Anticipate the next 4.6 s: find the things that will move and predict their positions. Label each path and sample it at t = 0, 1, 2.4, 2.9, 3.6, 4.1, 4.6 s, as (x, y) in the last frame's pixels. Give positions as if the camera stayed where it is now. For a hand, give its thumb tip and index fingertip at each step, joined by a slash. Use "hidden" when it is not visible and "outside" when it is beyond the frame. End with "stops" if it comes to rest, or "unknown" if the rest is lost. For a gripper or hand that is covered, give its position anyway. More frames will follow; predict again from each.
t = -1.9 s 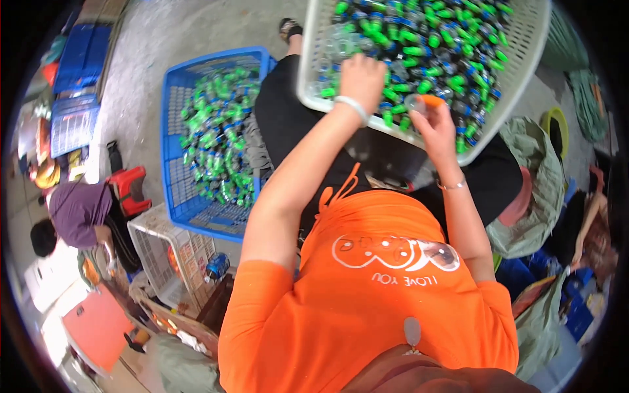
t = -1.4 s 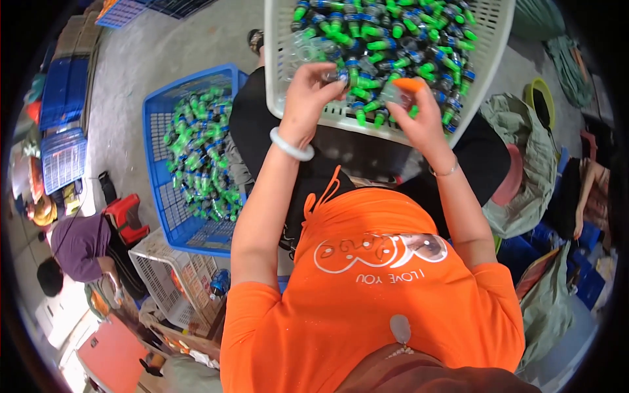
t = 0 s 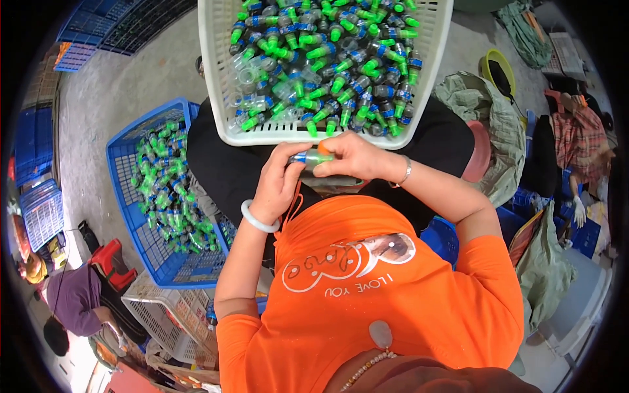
clear plastic cap: hidden (343, 86) (267, 143) hidden hidden hidden hidden
small dark bottle with green tip: hidden hidden (256, 152) (159, 178) hidden hidden hidden
clear plastic cap: hidden hidden hidden hidden (367, 98) (350, 119) (318, 102)
left hand: (301, 166)/(307, 149) (272, 76)/(279, 59) (264, 159)/(252, 143) (163, 175)/(154, 173) (163, 157)/(146, 153) (297, 66)/(305, 49) (303, 117)/(294, 109)
right hand: (318, 177)/(332, 166) (342, 92)/(345, 73) (283, 124)/(293, 134) (289, 82)/(293, 66) (381, 90)/(374, 88) (357, 110)/(353, 104) (327, 99)/(320, 87)

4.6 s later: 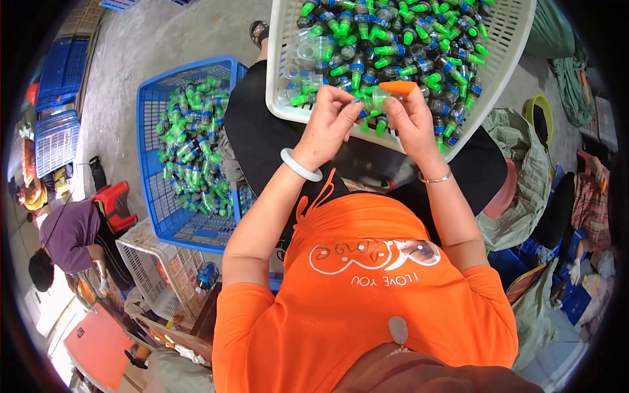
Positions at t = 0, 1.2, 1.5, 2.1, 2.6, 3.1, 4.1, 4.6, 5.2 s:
clear plastic cap: hidden hidden (373, 93) (354, 108) (369, 126) (380, 140) hidden hidden hidden
small dark bottle with green tip: hidden hidden hidden (334, 113) (355, 134) (362, 142) (204, 132) hidden hidden
left hand: (359, 110)/(350, 99) (275, 112)/(268, 103) (313, 72)/(309, 60) (333, 124)/(335, 107) (356, 139)/(354, 123) (363, 154)/(363, 130) (228, 132)/(213, 121) (340, 75)/(357, 68) (336, 92)/(336, 86)
right hand: (388, 99)/(384, 85) (320, 89)/(316, 71) (371, 96)/(373, 80) (357, 112)/(362, 92) (362, 134)/(365, 116) (371, 147)/(374, 133) (412, 66)/(421, 56) (407, 53)/(408, 52) (384, 101)/(386, 80)

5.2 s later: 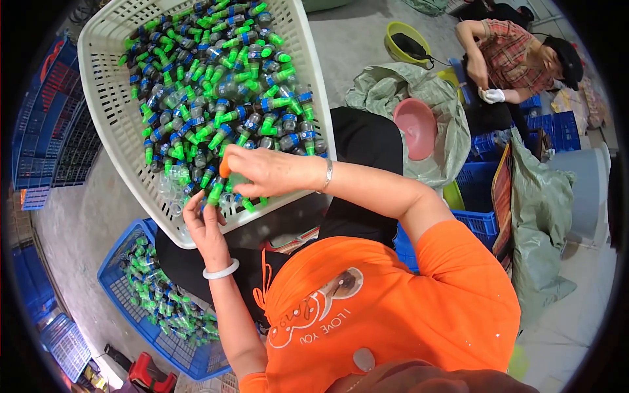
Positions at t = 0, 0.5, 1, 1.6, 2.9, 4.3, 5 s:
small dark bottle with green tip: (212, 197) (248, 205) (251, 224) hidden hidden hidden hidden
clear plastic cap: hidden hidden hidden hidden (230, 187) (249, 239) hidden
small dark bottle with green tip: hidden hidden hidden hidden (216, 209) (238, 248) hidden
left hand: (208, 203)/(206, 198) (236, 194)/(242, 201) (236, 215)/(242, 224) (165, 276)/(159, 276) (213, 211)/(213, 199) (229, 240)/(223, 233) (171, 265)/(162, 263)
right hand: (236, 187)/(222, 173) (241, 180)/(237, 175) (260, 226)/(259, 213) (230, 206)/(219, 201) (228, 190)/(222, 175) (245, 235)/(261, 241) (199, 205)/(198, 187)

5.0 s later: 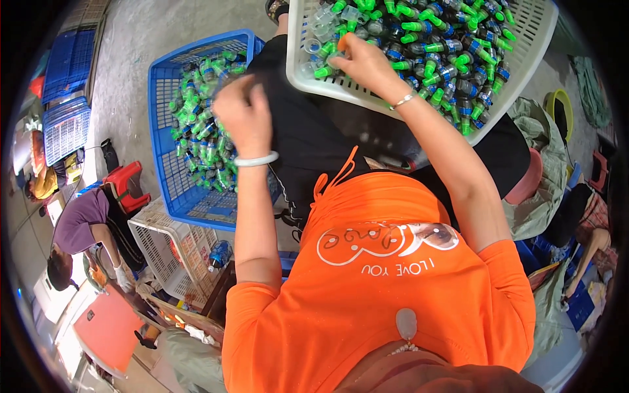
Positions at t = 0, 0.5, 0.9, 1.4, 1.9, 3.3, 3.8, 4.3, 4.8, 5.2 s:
clear plastic cap: hidden (434, 63) (411, 80) (375, 131) (360, 163) hidden hidden hidden hidden hidden
small dark bottle with green tip: hidden hidden (359, 60) (355, 131) (345, 166) hidden hidden hidden hidden hidden
clear plastic cap: hidden hidden hidden hidden hidden hidden hidden (397, 59) (379, 88) (367, 112)
small dark bottle with green tip: hidden hidden hidden hidden hidden hidden hidden (363, 55) (360, 89) (355, 115)
left hand: (256, 89)/(250, 80) (359, 62)/(359, 54) (364, 67)/(352, 49) (360, 138)/(360, 116) (354, 168)/(350, 153) (322, 136)/(328, 130) (342, 64)/(332, 54) (360, 64)/(357, 47) (357, 100)/(353, 88) (360, 125)/(355, 106)
right hand: (332, 60)/(342, 46) (441, 59)/(446, 58) (416, 81)/(423, 72) (377, 135)/(379, 118) (354, 166)/(365, 165) (374, 78)/(368, 66) (368, 75)/(367, 64) (408, 57)/(406, 51) (376, 95)/(375, 76) (365, 101)/(367, 117)

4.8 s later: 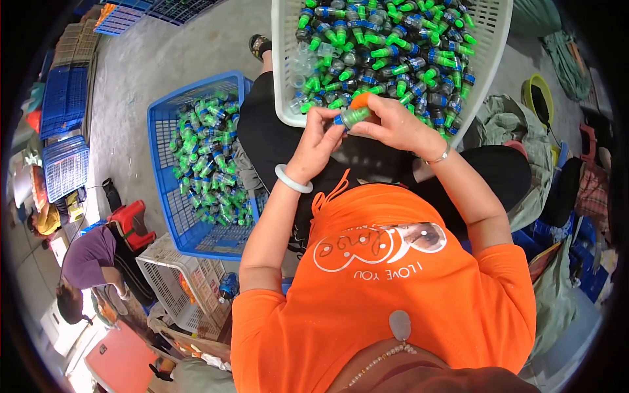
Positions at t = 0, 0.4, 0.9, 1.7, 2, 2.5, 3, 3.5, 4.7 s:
clear plastic cap: (358, 116) (351, 138) (346, 145) hidden hidden hidden hidden hidden hidden
small dark bottle with green tip: (342, 119) (341, 142) (330, 150) hidden hidden hidden hidden hidden hidden
clear plastic cap: hidden hidden hidden (353, 67) (378, 100) (360, 122) (354, 144) (273, 129) hidden
small dark bottle with green tip: hidden hidden hidden hidden (319, 90) (344, 125) (342, 147) (266, 138) hidden
left hand: (341, 129)/(337, 119) (346, 150)/(340, 135) (329, 154)/(326, 143) (330, 97)/(328, 94) (324, 90)/(318, 80) (355, 133)/(346, 117) (340, 146)/(342, 141) (258, 143)/(256, 137) (330, 116)/(330, 113)
right hand: (356, 123)/(354, 105) (348, 129)/(352, 142) (341, 166)/(341, 147) (350, 75)/(353, 59) (377, 107)/(376, 90) (363, 124)/(360, 127) (351, 158)/(355, 132) (320, 122)/(329, 106) (353, 123)/(343, 97)

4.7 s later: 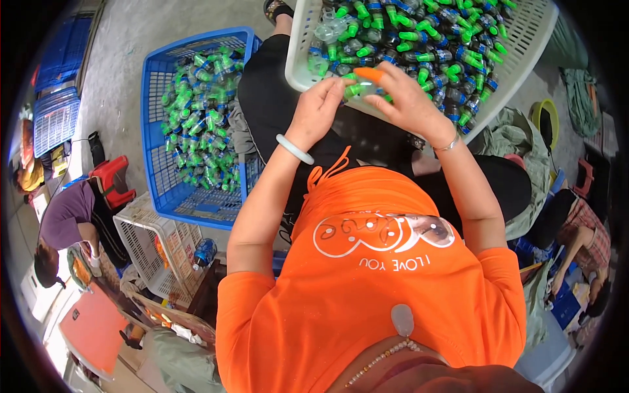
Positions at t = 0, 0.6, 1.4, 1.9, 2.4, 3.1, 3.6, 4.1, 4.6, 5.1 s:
clear plastic cap: (366, 88) (355, 116) hidden hidden hidden hidden hidden hidden hidden hidden
small dark bottle with green tip: (344, 92) (342, 118) hidden hidden hidden hidden hidden hidden hidden hidden
clear plastic cap: hidden hidden hidden hidden (402, 88) (395, 94) (369, 117) (244, 97) hidden hidden
small dark bottle with green tip: hidden hidden hidden hidden hidden (375, 93) (353, 118) (231, 101) hidden hidden
clear plastic cap: hidden hidden hidden hidden hidden hidden hidden hidden (362, 61) (418, 69)
left hand: (347, 86)/(346, 84) (336, 95)/(333, 85) (245, 95)/(236, 86) (355, 12)/outside (357, 48)/(361, 37) (381, 71)/(377, 60) (349, 95)/(353, 82) (236, 109)/(223, 100) (355, 32)/(365, 21) (370, 50)/(364, 36)
right hand: (370, 99)/(365, 70) (354, 122)/(357, 103) (313, 65)/(325, 54) (365, 88)/(373, 81) (400, 85)/(403, 74) (392, 91)/(394, 78) (359, 132)/(367, 109) (349, 85)/(354, 62) (369, 61)/(364, 49) (414, 72)/(413, 52)

